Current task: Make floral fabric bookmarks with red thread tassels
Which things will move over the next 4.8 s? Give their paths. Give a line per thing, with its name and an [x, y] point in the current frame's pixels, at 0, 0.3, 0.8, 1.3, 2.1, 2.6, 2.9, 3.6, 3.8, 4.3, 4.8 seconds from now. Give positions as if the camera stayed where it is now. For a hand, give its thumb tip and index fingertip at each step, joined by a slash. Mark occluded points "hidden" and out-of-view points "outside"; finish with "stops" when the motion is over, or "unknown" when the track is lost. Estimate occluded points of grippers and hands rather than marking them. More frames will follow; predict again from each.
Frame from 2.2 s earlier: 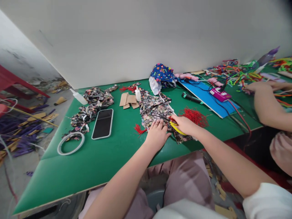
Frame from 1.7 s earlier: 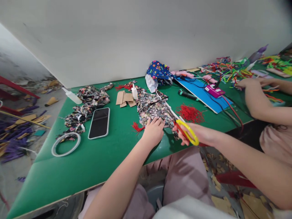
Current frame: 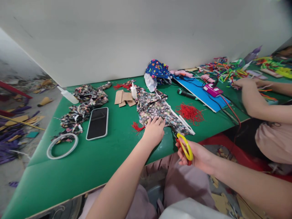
yellow and red handled scissors: [182, 143] [182, 143] [181, 143] [181, 143] [183, 140] [184, 140] [185, 139] stops
right hand: [180, 139]/[177, 146] [179, 138]/[176, 147] [179, 138]/[178, 145] [179, 139]/[177, 146] [181, 135]/[178, 145] [182, 134]/[181, 144] [181, 132]/[178, 144] [180, 132]/[180, 141] stops

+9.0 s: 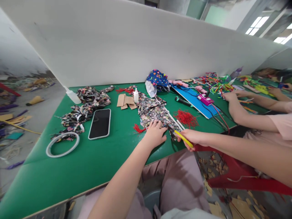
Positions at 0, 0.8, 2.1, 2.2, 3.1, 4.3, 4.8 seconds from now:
floral bookmark with red tassel: [145, 129] [145, 129] [153, 128] [153, 128] [152, 127] [148, 129] [147, 129]
left hand: [166, 136]/[168, 128] [166, 136]/[167, 128] [178, 140]/[169, 130] [178, 140]/[169, 131] [179, 138]/[169, 131] [173, 138]/[167, 126] [172, 138]/[167, 126]
right hand: [176, 133]/[178, 141] [176, 129]/[178, 141] [175, 130]/[179, 140] [175, 130]/[179, 141] [172, 130]/[177, 139] [171, 126]/[176, 139] [171, 127]/[179, 142]

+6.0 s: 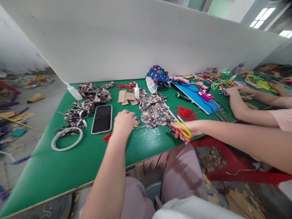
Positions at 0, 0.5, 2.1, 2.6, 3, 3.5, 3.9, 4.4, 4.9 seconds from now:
yellow and red handled scissors: [178, 128] [179, 127] [179, 126] [178, 126] [179, 126] [181, 121] [181, 119] [180, 123] [178, 125]
floral bookmark with red tassel: [134, 123] [128, 127] stops
left hand: [137, 117]/[136, 116] [172, 137]/[165, 124] [175, 141]/[168, 125] stops
right hand: [171, 122]/[177, 138] [169, 124]/[181, 135] [169, 123]/[174, 134] [165, 123]/[170, 133] [166, 120]/[173, 133] [166, 117]/[173, 127] [166, 114]/[176, 124] [166, 116]/[174, 128] [163, 120]/[174, 129]

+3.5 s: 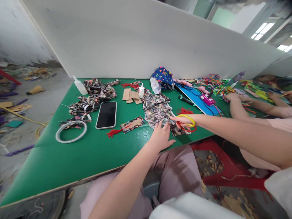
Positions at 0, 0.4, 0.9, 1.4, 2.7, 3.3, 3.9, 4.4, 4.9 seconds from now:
yellow and red handled scissors: [185, 122] [185, 120] [183, 124] [181, 126] [181, 115] stops
right hand: [170, 117]/[176, 128] [170, 114]/[179, 125] [170, 116]/[177, 128] [167, 120]/[177, 130] [180, 119]/[177, 118] [180, 118]/[181, 118] [179, 117]/[181, 119] [180, 120]/[180, 116] [178, 121]/[177, 117]

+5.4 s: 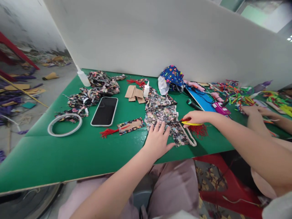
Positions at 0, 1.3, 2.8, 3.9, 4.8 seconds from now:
right hand: [183, 128]/[184, 124] [182, 131]/[187, 127] [177, 132]/[180, 125] stops

